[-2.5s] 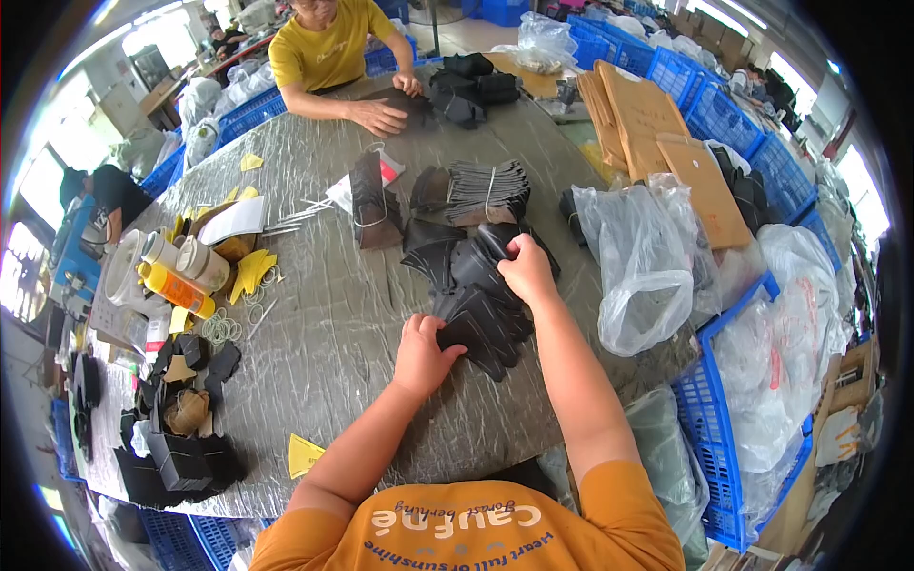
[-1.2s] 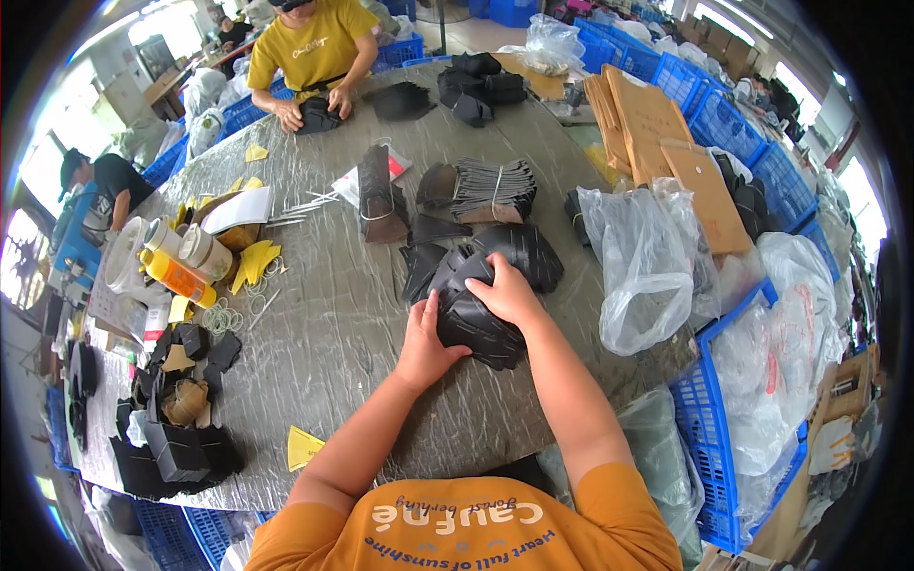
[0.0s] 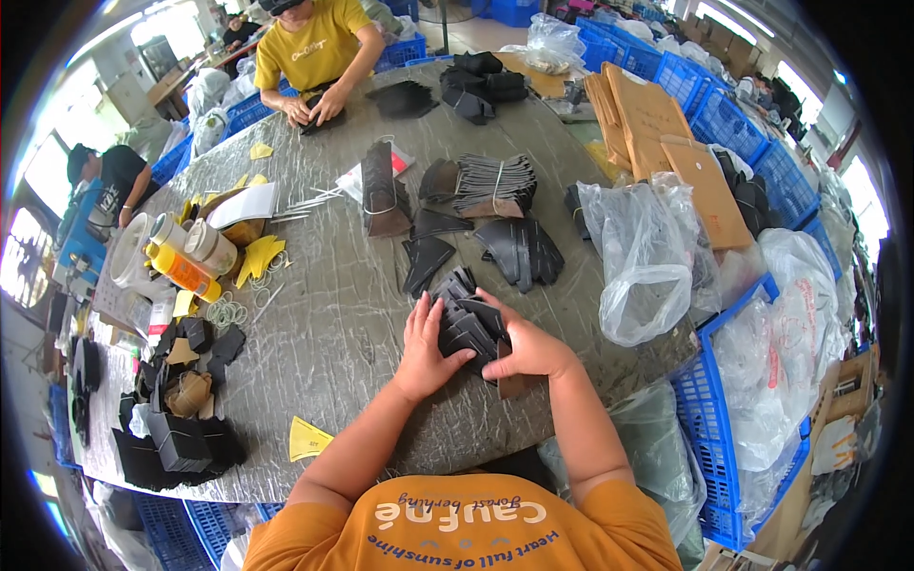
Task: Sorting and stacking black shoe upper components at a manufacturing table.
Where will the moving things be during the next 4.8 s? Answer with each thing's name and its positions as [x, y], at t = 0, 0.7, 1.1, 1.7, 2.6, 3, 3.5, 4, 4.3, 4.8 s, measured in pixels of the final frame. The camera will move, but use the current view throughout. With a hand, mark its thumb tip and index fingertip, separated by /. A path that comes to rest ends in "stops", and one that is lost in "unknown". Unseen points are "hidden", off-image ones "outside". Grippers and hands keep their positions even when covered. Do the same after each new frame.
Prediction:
large stack of black shoe upper pieces: [471, 325] [448, 359] [447, 351] [454, 365] [493, 313] [486, 318] [478, 335] [490, 349] [493, 341] [438, 327]
left hand: [467, 358]/[436, 298] [457, 413]/[424, 316] [454, 359]/[448, 346] [433, 357]/[446, 305] [509, 450]/[510, 408] [486, 409]/[495, 382] [448, 332]/[439, 318] [472, 357]/[478, 306] [499, 367]/[485, 289] [440, 371]/[418, 294]
right hand: [484, 379]/[474, 298] [460, 402]/[444, 322] [454, 395]/[454, 304] [460, 400]/[459, 313] [491, 335]/[516, 252] [486, 348]/[506, 267] [483, 375]/[487, 291] [483, 389]/[515, 315] [493, 375]/[508, 309] [436, 381]/[464, 285]

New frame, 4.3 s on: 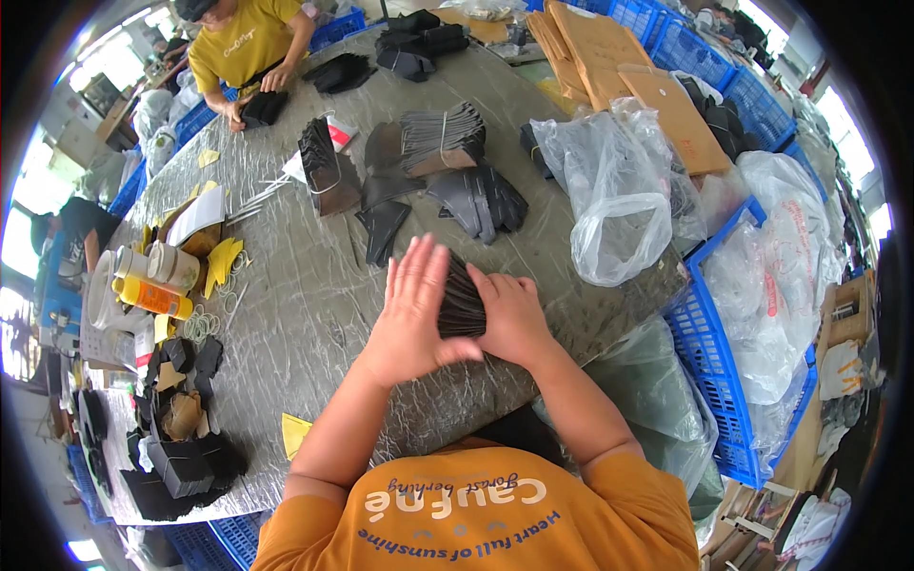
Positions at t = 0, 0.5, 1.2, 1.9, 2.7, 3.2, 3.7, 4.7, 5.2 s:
large stack of black shoe upper pieces: [461, 300] [403, 295] [413, 328] [421, 316] [471, 290] [471, 294] [461, 296] [428, 327] [414, 325]
left hand: [471, 327]/[439, 247] [414, 341]/[377, 265] [431, 373]/[380, 292] [434, 383]/[387, 297] [412, 332]/[409, 310] [429, 336]/[425, 335] [431, 378]/[406, 275] [436, 374]/[385, 294] [388, 338]/[371, 273]
right hand: [471, 335]/[473, 264] [411, 352]/[422, 247] [418, 383]/[422, 275] [413, 384]/[432, 279] [489, 317]/[460, 286] [493, 317]/[457, 299] [446, 330]/[449, 287] [433, 389]/[447, 273] [429, 356]/[420, 277]

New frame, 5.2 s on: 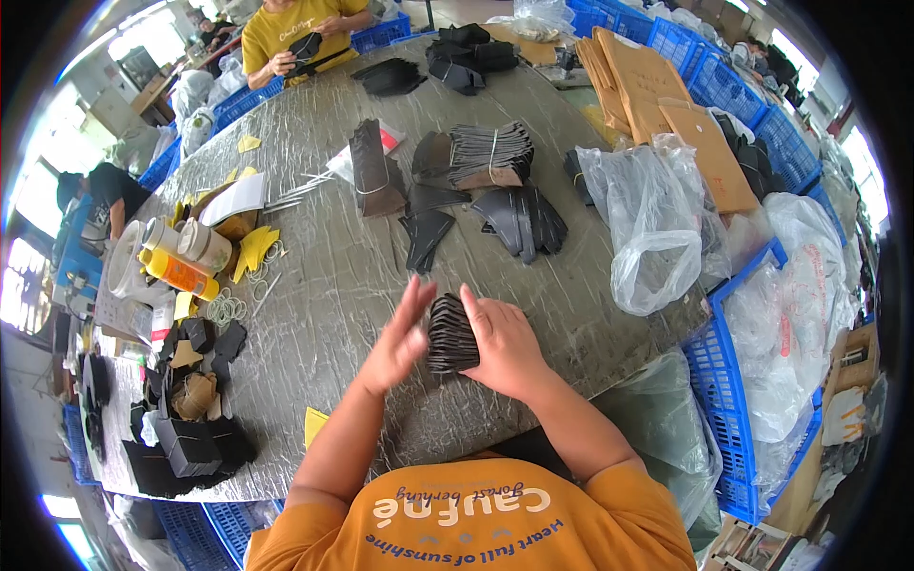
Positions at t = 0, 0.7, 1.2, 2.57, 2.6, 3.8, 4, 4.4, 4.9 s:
large stack of black shoe upper pieces: [451, 334] [500, 334] [439, 391] [434, 378] [435, 373] [453, 375] stops
small stack of black triangular pieces: [426, 236] [450, 269] [438, 306] hidden hidden hidden hidden hidden hidden
single black triangular piece: hidden hidden hidden hidden hidden [478, 285] [478, 285] [480, 286] [480, 317]
left hand: [427, 344]/[414, 278] [454, 254]/[446, 226] [422, 310]/[412, 289] [459, 270]/[476, 266] [463, 251]/[484, 241] [417, 308]/[447, 312] [446, 325]/[463, 315] [462, 271]/[466, 282] [463, 331]/[461, 326]
right hand: [460, 366]/[465, 288] [498, 376]/[505, 314] [448, 424]/[439, 362] [442, 414]/[438, 344] [441, 414]/[436, 343] [457, 434]/[466, 346] [459, 427]/[466, 338] [459, 418]/[462, 332] [463, 421]/[463, 336]

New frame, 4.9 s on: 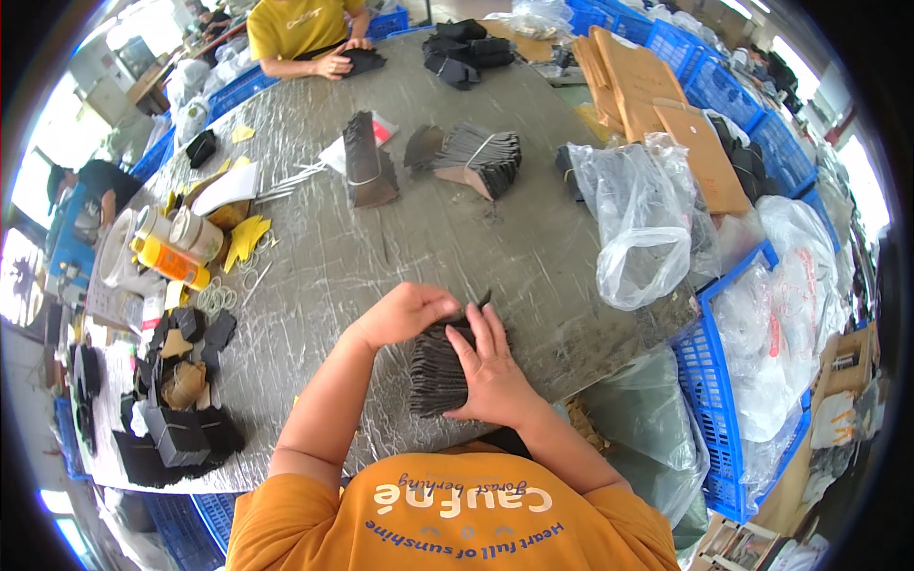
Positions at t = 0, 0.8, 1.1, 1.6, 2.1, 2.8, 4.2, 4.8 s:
large stack of black shoe upper pieces: [443, 367] [403, 372] [394, 387] [402, 392] [396, 389] stops
left hand: [449, 323]/[447, 319] [347, 334]/[381, 316] [337, 360]/[358, 365] [374, 408]/[367, 379] [366, 406]/[366, 373] [364, 381]/[366, 381] [367, 401]/[367, 381] [369, 405]/[370, 372]
right hand: [449, 413]/[449, 328] [420, 398]/[394, 322] [426, 413]/[372, 368] [430, 412]/[377, 392] [424, 409]/[376, 396] [426, 418]/[371, 392] [410, 432]/[375, 390] [408, 432]/[377, 391]

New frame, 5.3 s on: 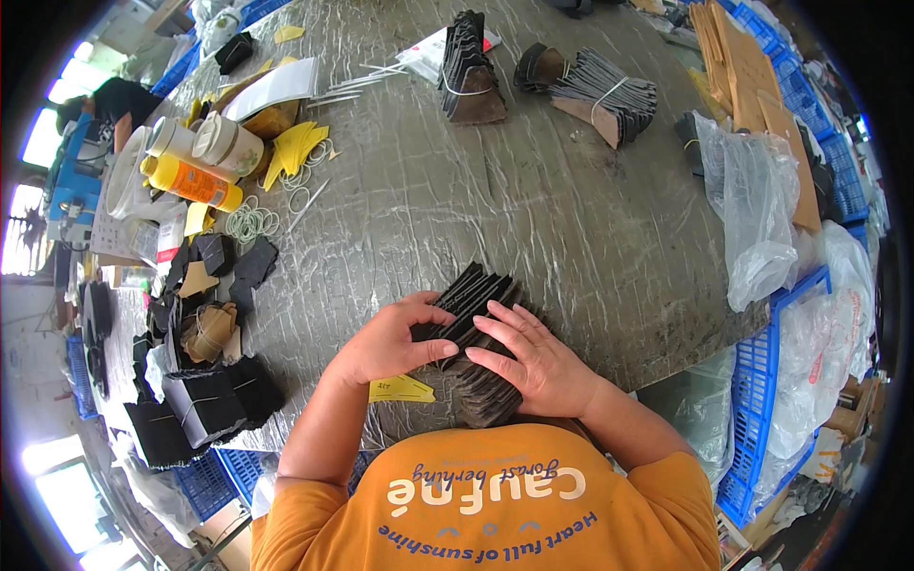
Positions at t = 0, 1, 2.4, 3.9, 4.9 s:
left hand: [452, 357]/[450, 324] [417, 320]/[432, 299] [447, 385]/[450, 333] [449, 361]/[463, 343] [454, 374]/[458, 350]
right hand: [490, 401]/[468, 355] [496, 399]/[467, 354] [505, 402]/[466, 366] [505, 399]/[474, 381] [505, 397]/[480, 383]

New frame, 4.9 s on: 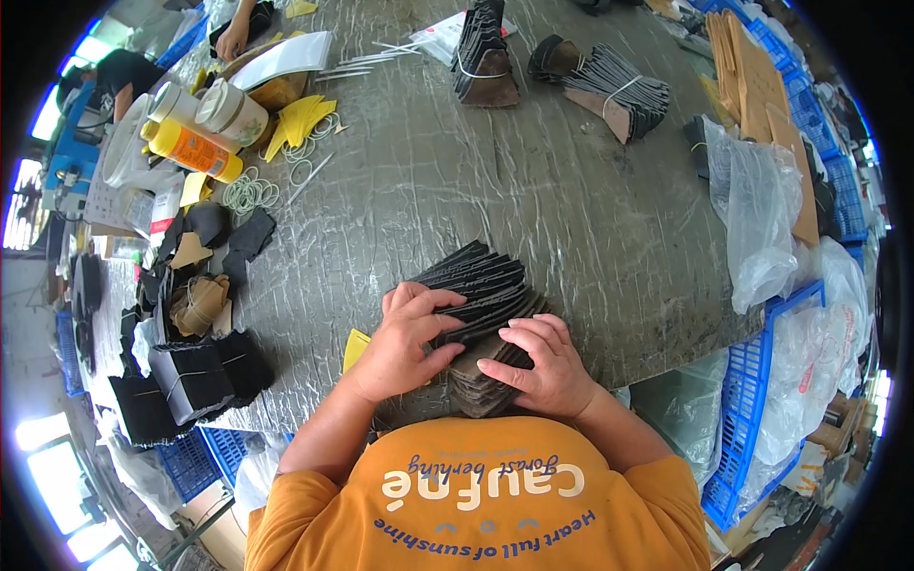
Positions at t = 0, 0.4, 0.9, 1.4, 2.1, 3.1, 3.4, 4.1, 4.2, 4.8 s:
left hand: [450, 357]/[456, 332] [453, 364]/[463, 336] [457, 370]/[464, 334] [460, 383]/[470, 344] [456, 361]/[470, 347] [455, 367]/[468, 351] [461, 378]/[465, 357] [449, 371]/[466, 353] [459, 383]/[468, 358] [461, 387]/[473, 360]
right hand: [500, 384]/[477, 368] [504, 383]/[483, 371] [502, 387]/[481, 372] [502, 385]/[484, 377] [507, 384]/[488, 375] [505, 384]/[491, 376] [509, 385]/[495, 371] stops

